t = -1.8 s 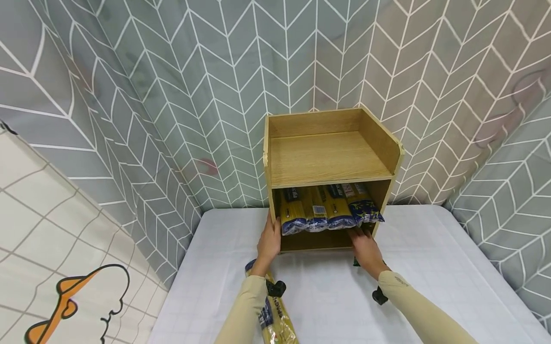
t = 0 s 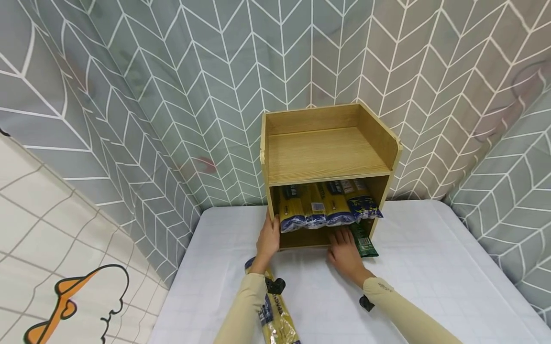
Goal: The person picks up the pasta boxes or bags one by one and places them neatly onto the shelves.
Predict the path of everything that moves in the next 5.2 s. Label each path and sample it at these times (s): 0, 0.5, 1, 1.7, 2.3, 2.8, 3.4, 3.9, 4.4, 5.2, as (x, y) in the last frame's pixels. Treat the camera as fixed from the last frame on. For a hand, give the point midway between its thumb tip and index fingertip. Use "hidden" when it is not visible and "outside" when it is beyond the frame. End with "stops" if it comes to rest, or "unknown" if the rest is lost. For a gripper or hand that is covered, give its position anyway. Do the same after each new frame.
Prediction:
yellow and blue spaghetti bag: (273, 308) (273, 308) (273, 308) (272, 306) (286, 282) (283, 278) (286, 276) (300, 276) (309, 267) (323, 242)
right hand: (329, 242) (292, 268) (272, 302) (267, 304) (287, 281) (289, 290) (299, 287) (314, 285) (325, 278) (335, 250)

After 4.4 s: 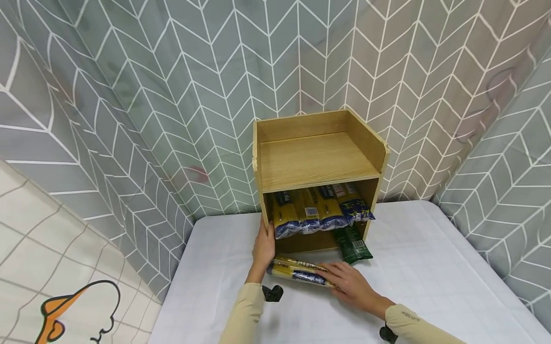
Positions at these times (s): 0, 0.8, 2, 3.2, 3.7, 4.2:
yellow and blue spaghetti bag: (306, 272) (318, 246) (327, 238) (326, 248) (323, 241) (323, 240)
right hand: (321, 282) (330, 253) (327, 242) (330, 264) (326, 254) (330, 254)

